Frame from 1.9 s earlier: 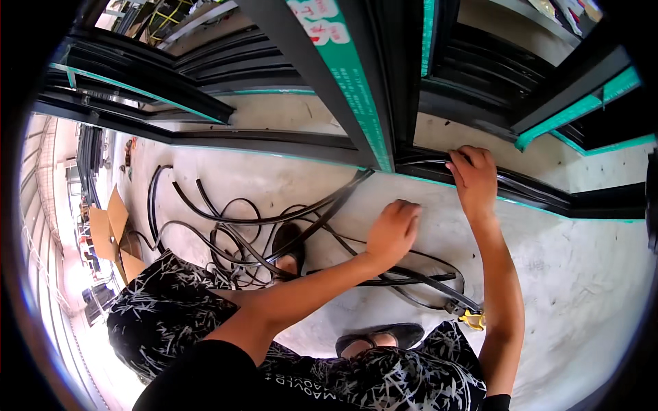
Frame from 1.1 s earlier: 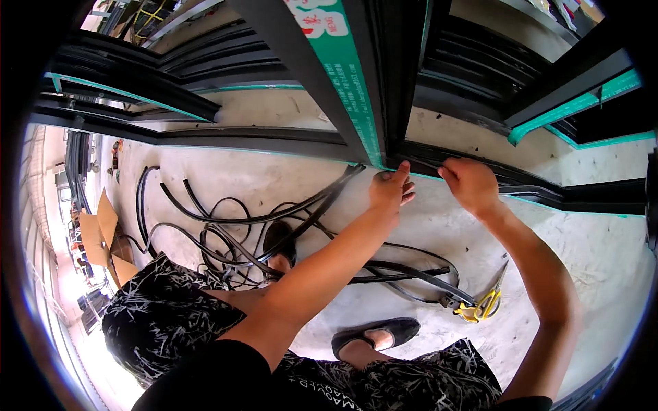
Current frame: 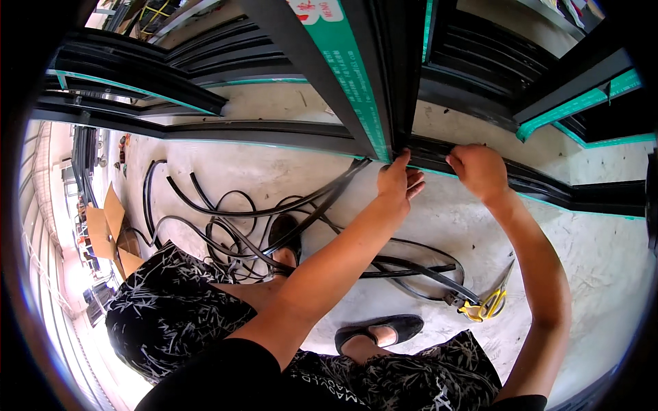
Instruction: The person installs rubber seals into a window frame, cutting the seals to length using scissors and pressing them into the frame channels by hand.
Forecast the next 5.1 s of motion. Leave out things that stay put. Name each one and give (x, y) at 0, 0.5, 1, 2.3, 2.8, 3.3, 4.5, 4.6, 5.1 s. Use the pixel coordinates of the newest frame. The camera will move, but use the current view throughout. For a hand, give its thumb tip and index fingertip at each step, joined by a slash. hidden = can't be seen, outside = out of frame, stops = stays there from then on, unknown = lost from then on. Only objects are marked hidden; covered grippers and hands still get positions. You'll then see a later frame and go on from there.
left hand: (405, 149)/(408, 164) (420, 151)/(414, 161) (420, 150)/(412, 161) (455, 157)/(453, 160) (460, 159)/(452, 162) (490, 173)/(491, 166) (484, 164)/(487, 159) (483, 170)/(490, 163) (471, 186)/(486, 171)
right hand: (449, 158)/(459, 162) (449, 164)/(449, 161) (474, 168)/(474, 166) (471, 164)/(471, 159) (478, 163)/(481, 160) (503, 180)/(503, 193) (495, 166)/(494, 171) (495, 168)/(494, 175) (488, 165)/(489, 169)

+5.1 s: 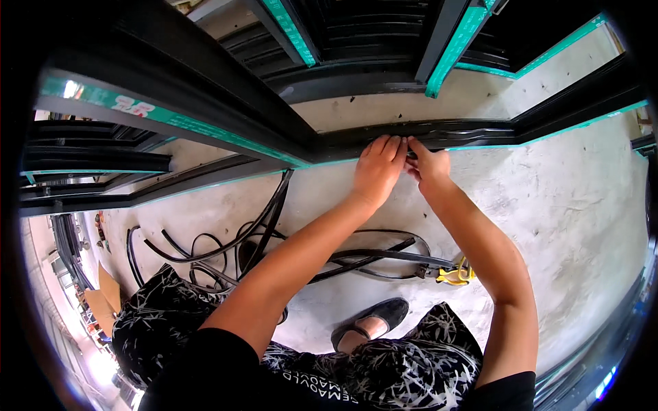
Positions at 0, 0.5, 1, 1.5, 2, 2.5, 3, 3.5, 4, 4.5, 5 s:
short black rubber seal strip: (417, 134) (423, 135) (431, 134) (433, 133) (434, 132) (430, 131) (428, 142) (425, 147) (418, 147) stops
short black rubber seal strip: (399, 255) (399, 255) (399, 255) (399, 255) (399, 255) (399, 255) (399, 255) (399, 255) (377, 250) (434, 173) (435, 222)
left hand: (396, 162)/(404, 143) (405, 153)/(411, 143) (451, 136)/(453, 135) (445, 130)/(448, 130) (441, 156)/(453, 140) (439, 154)/(447, 143) (365, 165)/(377, 146) (323, 165)/(328, 152) (364, 233)/(363, 216) (351, 190)/(353, 174) (388, 207)/(388, 208)
right hand: (408, 137)/(412, 141) (458, 135)/(451, 149) (459, 130)/(455, 143) (467, 128)/(464, 137) (457, 129)/(454, 143) (448, 128)/(448, 139) (462, 153)/(458, 165) (443, 171)/(445, 174) (394, 252)/(391, 240) (467, 173)/(465, 170) (408, 228)/(408, 216)

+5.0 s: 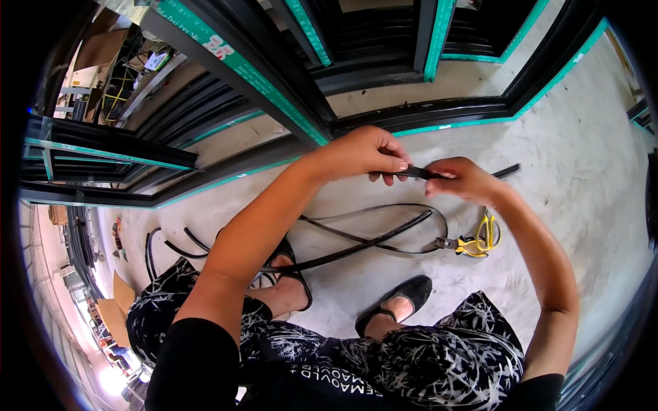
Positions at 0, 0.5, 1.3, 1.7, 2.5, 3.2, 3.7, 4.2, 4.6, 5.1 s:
left hand: (406, 161)/(405, 168) (407, 116)/(410, 113) unknown
right hand: (425, 189)/(424, 184) (425, 167)/(432, 172) unknown

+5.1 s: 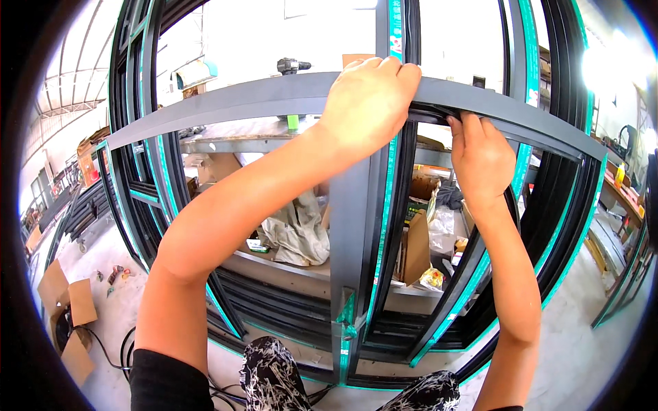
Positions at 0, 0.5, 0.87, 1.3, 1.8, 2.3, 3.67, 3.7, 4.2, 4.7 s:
short black rubber seal strip: (473, 120) (477, 121) (497, 159) (523, 132) (517, 133) (511, 132) (530, 134) (532, 134) (533, 138) (528, 144)
left hand: (397, 101)/(408, 76) (376, 96)/(395, 74) (374, 98)/(392, 71) (460, 117)/(468, 86) (484, 124)/(491, 97) (495, 120)/(502, 101) (532, 132)/(538, 110) (531, 130)/(537, 109) (532, 136)/(535, 105) (575, 157)/(565, 121)
right hand: (454, 121)/(464, 117) (454, 121)/(464, 118) (496, 175)/(508, 160) (539, 141)/(545, 138) (531, 133)/(549, 101) (516, 127)/(535, 105) (582, 161)/(572, 165) (582, 159)/(572, 163) (575, 156)/(568, 162) (572, 154)/(566, 163)

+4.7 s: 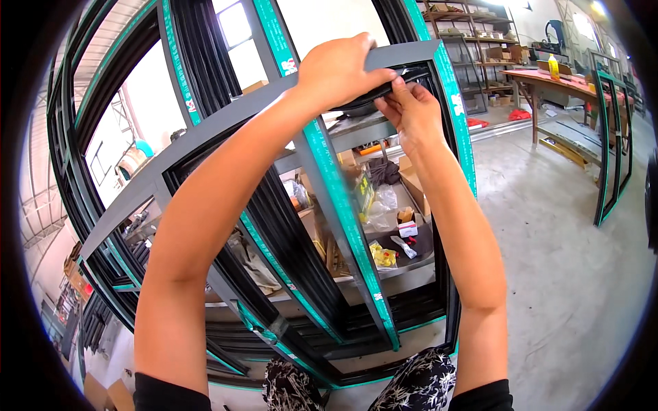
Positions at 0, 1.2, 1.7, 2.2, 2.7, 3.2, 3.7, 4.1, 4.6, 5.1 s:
short black rubber seal strip: (324, 106) (307, 104) (303, 104) (304, 102) (304, 102) (299, 106) (291, 108) (289, 114) stops
left hand: (391, 77)/(365, 50) (404, 68)/(392, 50) (408, 71)/(393, 51) (408, 67)/(393, 50) (415, 64)/(393, 48) (341, 105)/(331, 79) (329, 93)/(330, 85) (351, 84)/(336, 59) (357, 81)/(340, 60) (343, 84)/(334, 62)
right hand: (396, 76)/(394, 90) (389, 77)/(392, 79) (391, 81)/(391, 79) (398, 74)/(394, 78) (396, 92)/(394, 101) (405, 78)/(397, 34) (390, 73)/(393, 46) (389, 74)/(390, 41) (385, 73)/(390, 42) (409, 65)/(396, 38)

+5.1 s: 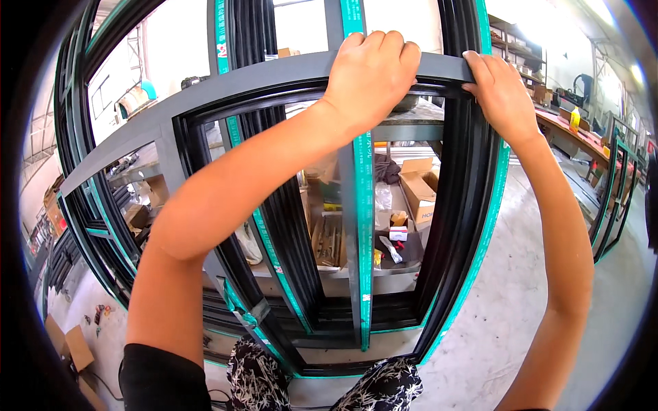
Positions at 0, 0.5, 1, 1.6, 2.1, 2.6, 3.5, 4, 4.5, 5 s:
short black rubber seal strip: (321, 90) (333, 89) (343, 85) (343, 85) hidden hidden hidden hidden hidden hidden
long black rubber seal strip: hidden hidden hidden hidden (290, 385) (285, 391) (273, 399) (324, 388) (325, 387) (309, 389)
left hand: (403, 80)/(406, 54) (315, 82)/(317, 51) (196, 107)/(207, 74) (152, 125)/(146, 108) unknown
right hand: (470, 84)/(470, 55) (488, 82)/(472, 54) (496, 85)/(471, 49) (409, 80)/(375, 33) unknown

